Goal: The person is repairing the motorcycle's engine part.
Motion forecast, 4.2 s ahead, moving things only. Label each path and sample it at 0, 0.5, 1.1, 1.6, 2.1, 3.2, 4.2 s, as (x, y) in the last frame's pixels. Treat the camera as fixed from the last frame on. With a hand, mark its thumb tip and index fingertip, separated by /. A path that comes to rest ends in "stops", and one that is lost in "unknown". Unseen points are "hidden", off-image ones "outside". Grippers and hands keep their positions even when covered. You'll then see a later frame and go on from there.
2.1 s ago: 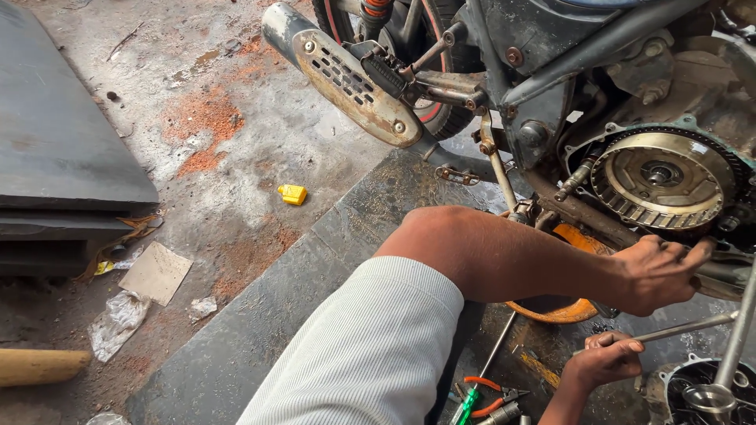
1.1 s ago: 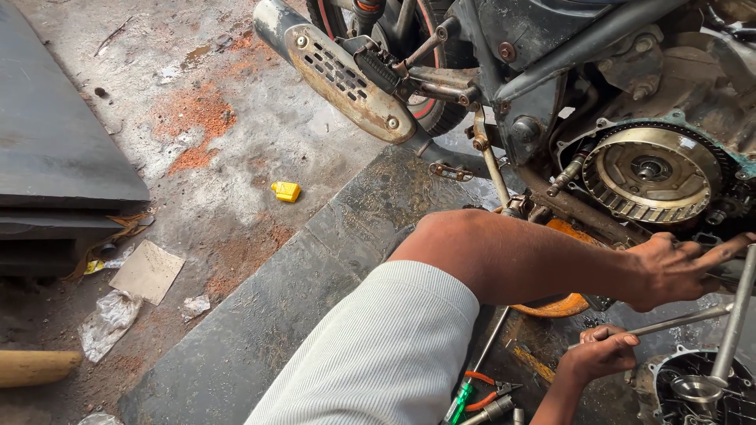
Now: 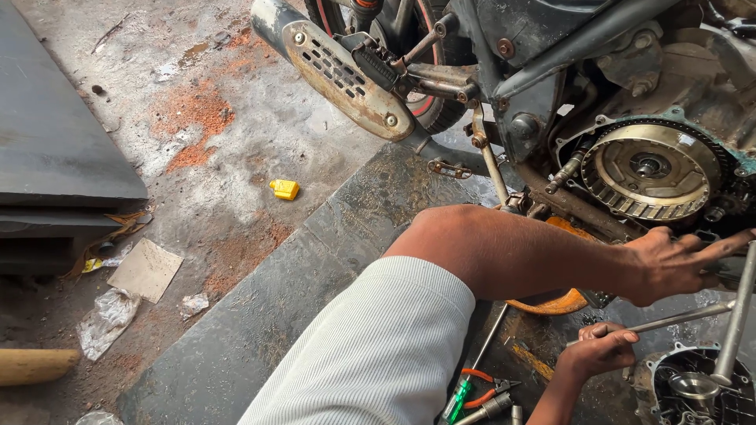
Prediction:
steel T-handle socket wrench: (735, 306) (738, 309) (725, 306) (751, 323) (724, 330) (653, 269) (622, 312)
left hand: (653, 279)/(724, 283) (649, 282)/(721, 284) (619, 333)/(633, 303) (618, 319)/(642, 309) (600, 303)/(615, 301) (592, 302)/(598, 301) (677, 168)/(683, 153)
right hand: (640, 335)/(600, 342) (642, 336)/(602, 345) (632, 324)/(596, 340) (647, 355)/(620, 351) (649, 335)/(618, 336) (623, 308)/(617, 322) (630, 316)/(604, 322)

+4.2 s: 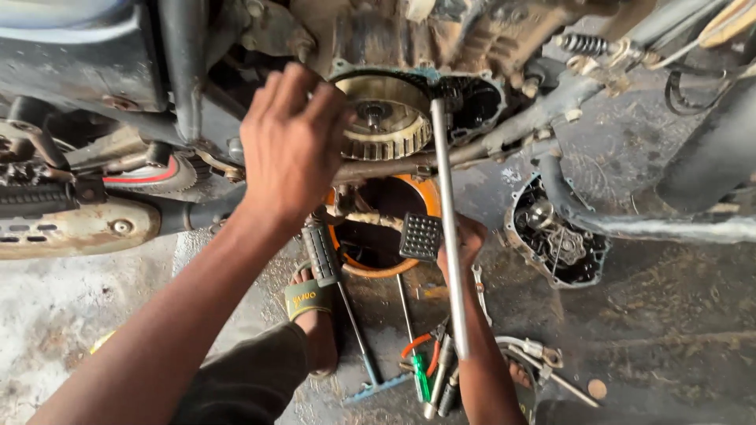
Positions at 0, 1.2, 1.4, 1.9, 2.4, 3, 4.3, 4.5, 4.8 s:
steel T-handle socket wrench: (449, 218) (454, 167) (466, 221) (442, 224) (443, 218) (433, 160) (424, 173) (435, 156) (451, 197)
left hand: (352, 120)/(343, 107) (359, 100)/(310, 88) (361, 100)/(312, 88) stops
right hand: (453, 221)/(447, 234) (465, 216)/(461, 218) (462, 208)/(454, 219) (459, 214)/(459, 225) (467, 212)/(457, 219) (458, 209)/(454, 220) (459, 218)/(453, 224) (454, 206)/(446, 220) (460, 215)/(449, 225)

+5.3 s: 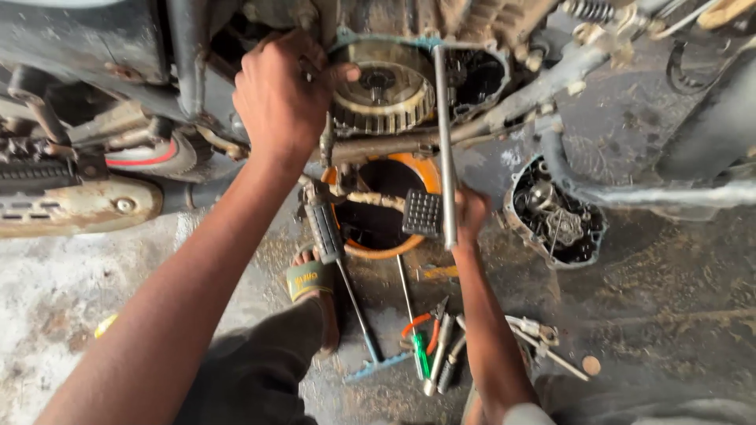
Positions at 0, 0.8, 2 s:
steel T-handle socket wrench: (445, 145) (458, 176) (441, 146)

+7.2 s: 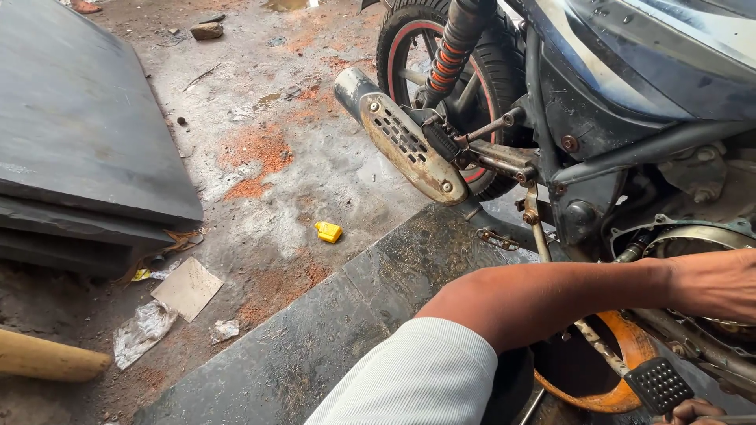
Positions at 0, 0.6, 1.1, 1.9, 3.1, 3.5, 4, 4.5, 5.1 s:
steel T-handle socket wrench: hidden (748, 416) outside outside outside outside outside outside outside

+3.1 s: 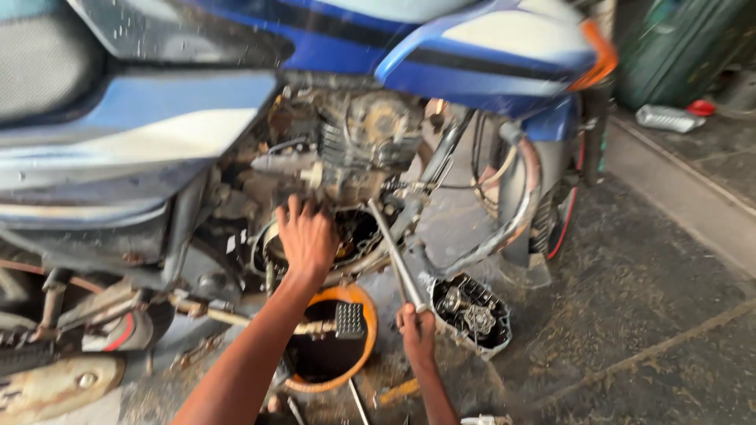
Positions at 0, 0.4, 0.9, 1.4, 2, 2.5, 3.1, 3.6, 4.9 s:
steel T-handle socket wrench: (396, 253) (393, 250) (396, 236) (400, 251) (405, 273) (410, 228) (396, 297) (366, 272) (364, 278)
left hand: (327, 224)/(324, 215) (336, 235)/(336, 215) (343, 369)/(349, 350) (356, 351)/(364, 342) (364, 314)/(372, 303) (320, 296)/(320, 292) (295, 286)/(307, 249) (300, 272)/(295, 252) (312, 267)/(307, 250)

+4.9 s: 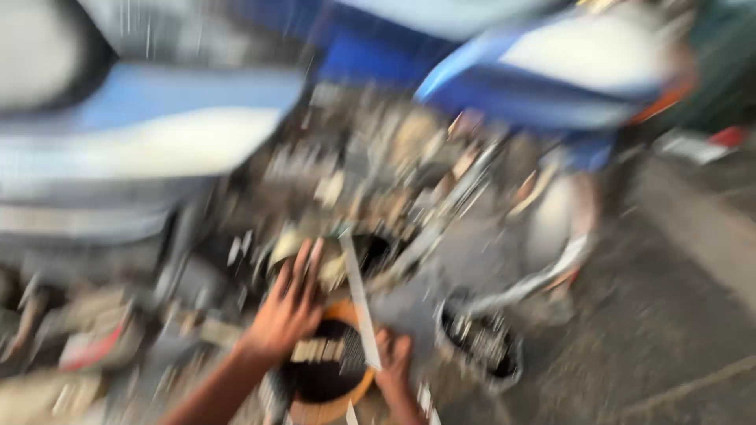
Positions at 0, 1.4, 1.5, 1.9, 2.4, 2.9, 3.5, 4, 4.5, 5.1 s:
steel T-handle socket wrench: (360, 297) (346, 289) (355, 321) (345, 281) (363, 294) (354, 309) (341, 282) (370, 294) (353, 309) (344, 304)
left hand: (310, 294)/(306, 276) (301, 288)/(291, 279) (301, 289)/(291, 281) (302, 290)/(293, 278) (301, 287)/(294, 277) (301, 289)/(292, 273) (301, 290)/(295, 271) (301, 291)/(293, 271) (303, 292)/(298, 270) (303, 299)/(303, 282)
right hand: (383, 332)/(389, 335) (373, 322)/(379, 337) (373, 327)/(379, 338) (373, 322)/(375, 336) (383, 325)/(384, 335) (373, 319)/(378, 326) (372, 319)/(377, 328) (379, 318)/(378, 325) (378, 321)/(382, 331) (373, 319)/(381, 326)

